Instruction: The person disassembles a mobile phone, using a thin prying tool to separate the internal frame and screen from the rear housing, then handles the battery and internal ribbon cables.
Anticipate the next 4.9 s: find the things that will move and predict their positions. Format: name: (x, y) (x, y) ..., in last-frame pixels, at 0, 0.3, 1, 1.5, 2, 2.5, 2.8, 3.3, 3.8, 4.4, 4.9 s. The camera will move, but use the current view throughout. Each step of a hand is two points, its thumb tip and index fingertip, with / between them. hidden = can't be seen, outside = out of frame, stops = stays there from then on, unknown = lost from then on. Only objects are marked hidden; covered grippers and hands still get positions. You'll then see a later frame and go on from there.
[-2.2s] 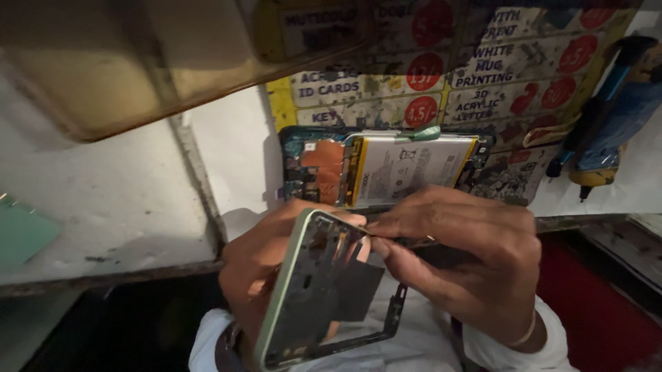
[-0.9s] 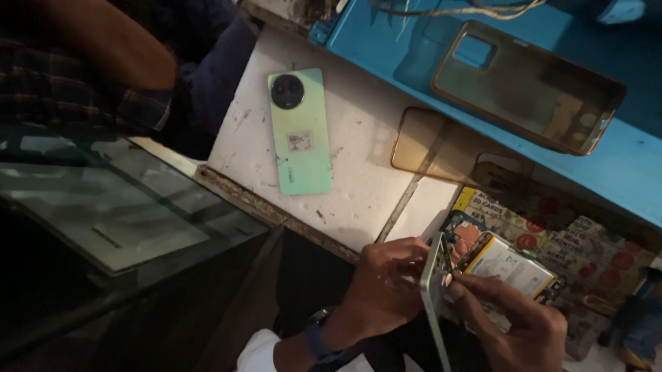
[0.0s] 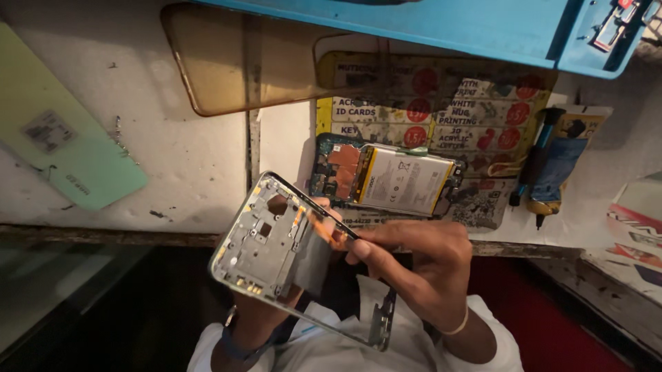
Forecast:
green phone mid-frame: (302, 263) (312, 259) (304, 268) (300, 268) (298, 273) (295, 273) (296, 275) (296, 271) (303, 265) (343, 252) (348, 265)
left hand: (316, 266)/(303, 236) (264, 223)/(289, 203) (258, 229)/(284, 204) (240, 226)/(293, 207) (310, 230)/(300, 207) (295, 235)/(315, 212) (311, 243)/(302, 212) (301, 241)/(299, 213) (256, 228)/(290, 200) (302, 244)/(309, 222) (331, 237)/(327, 249)
right hand: (359, 238)/(354, 232) (361, 238)/(355, 231) (357, 239)/(348, 235) (360, 236)/(352, 233) (358, 241)/(350, 235) (356, 241)/(347, 234) (356, 245)/(348, 239) (354, 244)/(347, 239) (361, 244)/(353, 240) (393, 252)/(386, 245) (384, 255)/(383, 247)

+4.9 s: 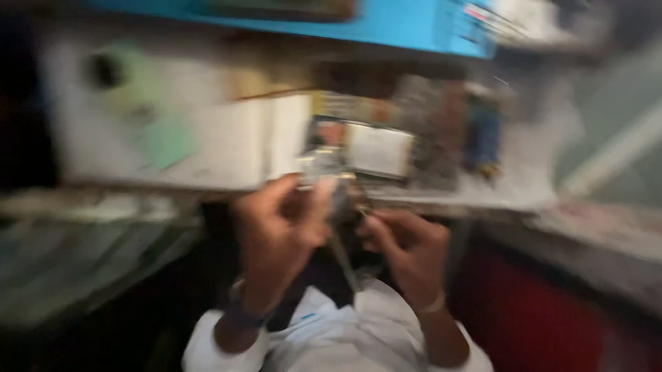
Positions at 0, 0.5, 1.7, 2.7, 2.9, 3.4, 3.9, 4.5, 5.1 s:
green phone mid-frame: (339, 222) (310, 251) (339, 216) (365, 189) (368, 187) (366, 173) (369, 178) (377, 194) (370, 183)
yellow and blue glue tube: (484, 134) (484, 134) (455, 217) (398, 212) (397, 214) (391, 210) (391, 208) (391, 216) (391, 215)
left hand: (323, 185)/(322, 201) (293, 211)/(281, 237) (335, 185)/(322, 199) (366, 208)/(351, 204) (365, 213)/(349, 209) (371, 200)/(356, 183) (370, 204)/(356, 196) (366, 232)/(356, 228) (368, 212)/(353, 207)
right hand: (371, 223)/(370, 218) (406, 233)/(406, 225) (423, 232)/(427, 214) (396, 223)/(401, 214) (398, 225)/(401, 215) (396, 220)/(399, 211) (393, 220)/(397, 212) (393, 227)/(395, 218) (394, 229)/(398, 220)

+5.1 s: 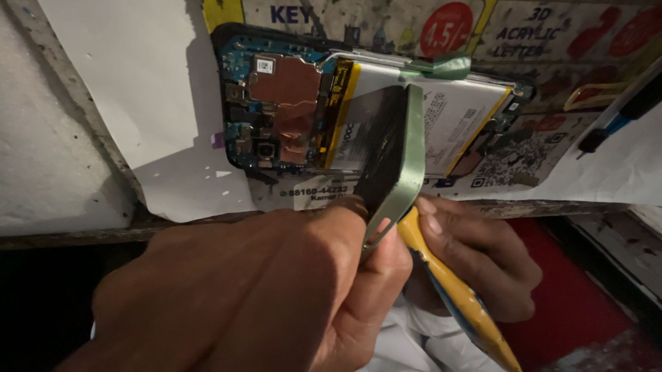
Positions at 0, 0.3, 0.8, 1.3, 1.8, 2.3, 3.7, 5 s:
green phone mid-frame: (396, 174) (399, 176) (384, 190) (394, 309) (435, 259) (394, 183) (411, 183) (421, 179)
yellow and blue glue tube: (455, 289) (454, 289) outside outside hidden hidden hidden hidden
left hand: (391, 260)/(353, 240) (389, 251)/(353, 240) (375, 239)/(339, 232) (414, 237)/(351, 284) (431, 254)/(364, 310) (410, 221)/(358, 264) (414, 228)/(369, 260) (413, 223)/(376, 265)
right hand: (420, 232)/(430, 216) (421, 229)/(433, 210) outside outside (445, 230)/(449, 236) (390, 216)/(403, 218) (384, 242)/(395, 228) (384, 229)/(398, 215)

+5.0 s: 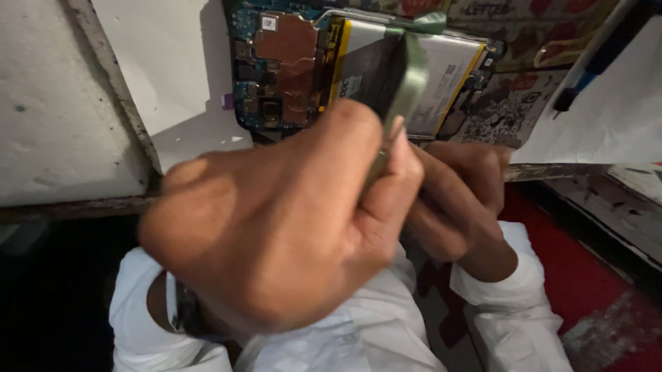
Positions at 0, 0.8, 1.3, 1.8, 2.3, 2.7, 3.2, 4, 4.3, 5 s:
green phone mid-frame: (398, 109) (293, 152) (363, 127) (317, 162) (361, 126) (369, 129) (380, 129) (349, 99) (345, 96) (342, 92)
left hand: (387, 118)/(358, 163) (243, 125)/(219, 222) (270, 255)/(231, 232) (319, 176)/(274, 161) (267, 160)/(229, 162) (270, 151)/(244, 150) (277, 145)/(252, 143) (270, 140)/(229, 143) (267, 143)/(226, 147) (267, 131)/(227, 134)
right hand: (374, 182)/(384, 161) (346, 261)/(345, 259) (466, 247)/(494, 242) (471, 258)/(491, 236) (484, 158)/(520, 147) (487, 142)/(535, 105) (400, 165)/(407, 148) (365, 121)/(364, 107) (366, 127)/(355, 103) (348, 144)/(352, 113)

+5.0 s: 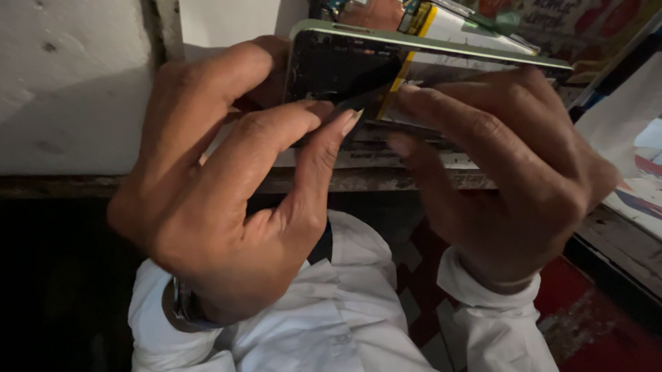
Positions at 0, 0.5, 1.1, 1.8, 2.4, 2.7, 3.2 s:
left hand: (339, 111)/(309, 110) (341, 113)/(313, 105) (332, 124)/(310, 83) (368, 131)/(367, 104) (352, 155)/(352, 115) (354, 150)/(357, 110) (362, 134)/(368, 100)
right hand: (399, 130)/(417, 101) (409, 118)/(430, 100) (406, 111)/(440, 75) (415, 121)/(461, 54) (411, 114)/(457, 62) (409, 114)/(458, 61) (414, 111)/(457, 50)

